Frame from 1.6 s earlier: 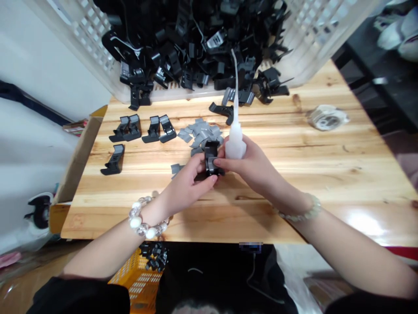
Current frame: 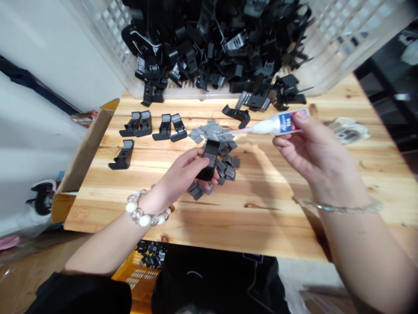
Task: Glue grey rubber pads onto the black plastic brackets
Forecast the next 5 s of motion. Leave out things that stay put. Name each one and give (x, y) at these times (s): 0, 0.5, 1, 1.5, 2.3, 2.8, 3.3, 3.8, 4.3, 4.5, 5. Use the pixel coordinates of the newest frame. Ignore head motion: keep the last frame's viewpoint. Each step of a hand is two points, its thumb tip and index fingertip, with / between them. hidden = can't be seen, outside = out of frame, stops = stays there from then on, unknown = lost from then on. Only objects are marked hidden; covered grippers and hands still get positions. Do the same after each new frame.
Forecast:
white glue bottle with long nozzle: (286, 123) (307, 131) stops
black plastic bracket: (209, 160) (212, 168) (214, 170) stops
grey rubber pad: (210, 160) (213, 167) (215, 168) stops
left hand: (212, 160)/(210, 165) (216, 165)/(214, 171) (218, 167)/(216, 172) stops
right hand: (289, 112)/(294, 118) (318, 119)/(324, 118) (306, 117)/(310, 121) (303, 115)/(309, 122) (308, 114)/(316, 123) (308, 114)/(316, 120) (302, 112)/(307, 122) (310, 111)/(307, 120) (312, 116)/(317, 124) (312, 116)/(317, 126) (313, 111)/(311, 122)

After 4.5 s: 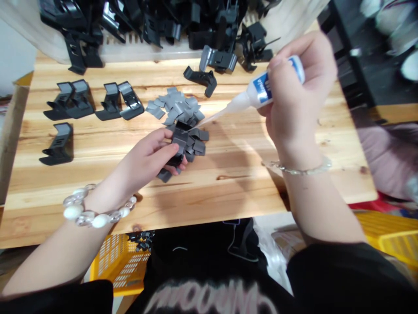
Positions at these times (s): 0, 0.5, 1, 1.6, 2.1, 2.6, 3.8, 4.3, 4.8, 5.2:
white glue bottle with long nozzle: (270, 85) (270, 82) (269, 84) (271, 84) (273, 82) (271, 83) (270, 89) (259, 69) (220, 115) (215, 126)
black plastic bracket: (179, 144) (178, 143) (179, 144) (179, 144) (178, 147) (177, 150) (177, 150) (168, 133) (171, 135) (177, 141)
grey rubber pad: (180, 144) (179, 142) (179, 143) (179, 144) (179, 145) (178, 147) (178, 147) (168, 135) (172, 136) (180, 142)
left hand: (181, 145)/(180, 147) (181, 144)/(179, 146) (180, 145)/(179, 148) (181, 146)/(180, 148) (181, 146)/(183, 150) (180, 149)/(189, 147) (180, 150)/(187, 144) (169, 131)/(175, 129) (175, 131)/(180, 138) (183, 138)/(184, 146)
right hand: (273, 61)/(278, 73) (272, 47)/(273, 70) (265, 56)/(269, 72) (265, 54)/(270, 71) (270, 48)/(273, 68) (269, 56)/(271, 71) (267, 71)/(270, 73) (264, 52)/(264, 58) (199, 121)/(207, 116) (188, 133)/(193, 135)

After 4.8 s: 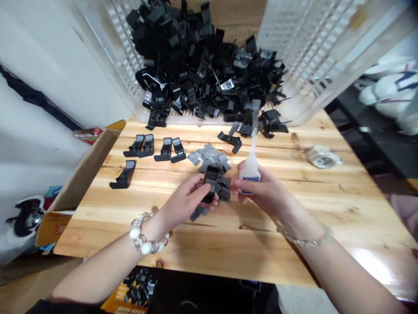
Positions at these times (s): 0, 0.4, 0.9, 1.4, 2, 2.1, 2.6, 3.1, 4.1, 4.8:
white glue bottle with long nozzle: (250, 177) (244, 183) (250, 179) (246, 182) (245, 182) (245, 183) (241, 185) (242, 184) (244, 181) (239, 188)
black plastic bracket: (210, 184) (213, 189) (215, 193) (217, 195) (217, 195) (217, 195) (217, 196) (217, 196) (218, 196) (210, 214)
grey rubber pad: (210, 185) (215, 189) (225, 182) (221, 187) (221, 186) (221, 186) (219, 187) (220, 187) (221, 186) hidden
left hand: (215, 183)/(215, 186) (218, 188)/(216, 192) (221, 196)/(219, 197) (222, 198)/(219, 201) (221, 200)/(219, 202) (220, 201)/(219, 202) (221, 200)/(219, 201) (221, 200)/(219, 201) (222, 202)/(221, 201) (220, 193)/(216, 199)
right hand: (235, 180)/(238, 174) (223, 185)/(225, 185) (227, 181)/(233, 182) (223, 185)/(229, 187) (224, 186)/(229, 186) (224, 186)/(229, 186) (224, 187)/(228, 186) (225, 188)/(228, 187) (224, 188)/(231, 184) (220, 197)/(225, 192)

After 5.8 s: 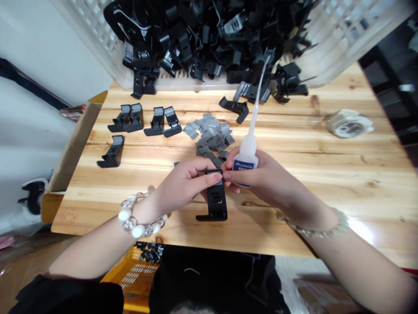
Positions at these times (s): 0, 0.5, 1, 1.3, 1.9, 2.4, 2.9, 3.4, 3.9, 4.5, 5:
white glue bottle with long nozzle: (245, 164) (243, 164) (245, 162) (244, 162) (253, 152) (262, 147) (265, 148) (266, 140) (297, 126) (287, 137) (268, 149)
black plastic bracket: (216, 196) (215, 199) (220, 192) (215, 191) (204, 180) (133, 154) stops
black plastic bracket: (234, 107) (234, 107) (234, 107) (234, 107) (234, 107) (234, 107) (234, 107) (234, 107) (239, 111) (220, 154) (210, 148)
grey rubber pad: hidden hidden hidden hidden hidden hidden hidden hidden (270, 126) (253, 150) (234, 157)
left hand: (227, 176)/(221, 185) (225, 177)/(220, 187) (225, 171)/(220, 181) (227, 172)/(222, 179) (216, 157)/(204, 163) (141, 136)/(141, 140) (195, 138)/(193, 138) (233, 140)/(235, 146) (237, 113)/(239, 107) (220, 158)/(233, 140) (217, 149)/(221, 130)
right hand: (222, 177)/(228, 168) (220, 179)/(227, 171) (221, 172)/(229, 169) (220, 174)/(228, 168) (228, 157)/(236, 156) (237, 154)/(244, 153) (239, 153)/(250, 152) (242, 143)/(240, 137) (277, 119)/(278, 121) (253, 156)/(260, 142) (239, 157)/(245, 151)

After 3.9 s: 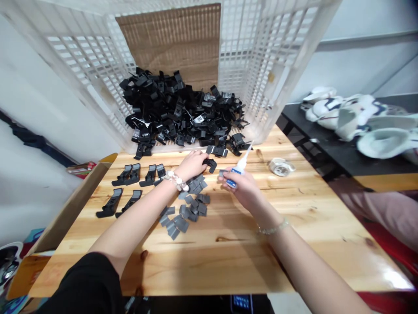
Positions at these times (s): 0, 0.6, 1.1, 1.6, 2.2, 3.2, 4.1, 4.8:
white glue bottle with long nozzle: (236, 174) (224, 183) (214, 191) (213, 192) (211, 194) (229, 167) (246, 173) (246, 177)
black plastic bracket: (209, 164) (191, 197) (182, 193) (192, 198) (192, 197) (187, 196) (192, 208) (193, 208)
grey rubber pad: (221, 175) (208, 192) (196, 198) (194, 199) (193, 200) (187, 197) (193, 204) (194, 205)
left hand: (207, 166)/(209, 162) (190, 200)/(198, 187) (186, 194)/(189, 181) (190, 194)/(198, 194) (192, 198)/(200, 191) (190, 193)/(195, 195) (194, 209)/(200, 209) (195, 209)/(199, 209)
right hand: (222, 172)/(227, 172) (209, 196)/(210, 187) (199, 198)/(203, 194) (196, 197)/(202, 198) (193, 201)/(201, 201) (227, 164)/(227, 165) (242, 170)/(243, 169) (236, 172)/(241, 171)

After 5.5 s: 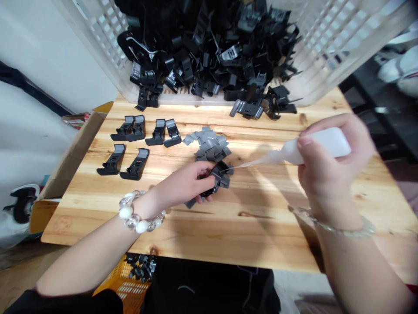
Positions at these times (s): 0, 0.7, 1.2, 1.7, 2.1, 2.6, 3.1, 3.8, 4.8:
white glue bottle with long nozzle: (315, 146) (322, 145) (314, 150) (309, 159) (312, 160) (314, 131) (258, 157) (251, 163) (252, 166)
black plastic bracket: (215, 178) (214, 178) (213, 178) (212, 178) (212, 178) (212, 168) (215, 166) (218, 171) (219, 175)
grey rubber pad: (217, 174) (216, 174) (215, 174) (214, 175) (214, 174) (212, 167) (216, 168) (220, 171) (224, 166)
left hand: (219, 179)/(223, 181) (220, 180)/(222, 181) (217, 178)/(223, 178) (214, 178)/(220, 177) (214, 178)/(219, 176) (214, 167)/(217, 160) (219, 165)/(219, 157) (222, 170)/(220, 162) (222, 180)/(224, 174)
right hand: (295, 138)/(304, 138) (301, 137)/(310, 136) (296, 140)/(304, 142) (291, 151)/(300, 152) (292, 151)/(301, 154) (315, 123)/(323, 128) (238, 162)/(243, 160) (227, 172)/(230, 169) (230, 167)/(234, 168)

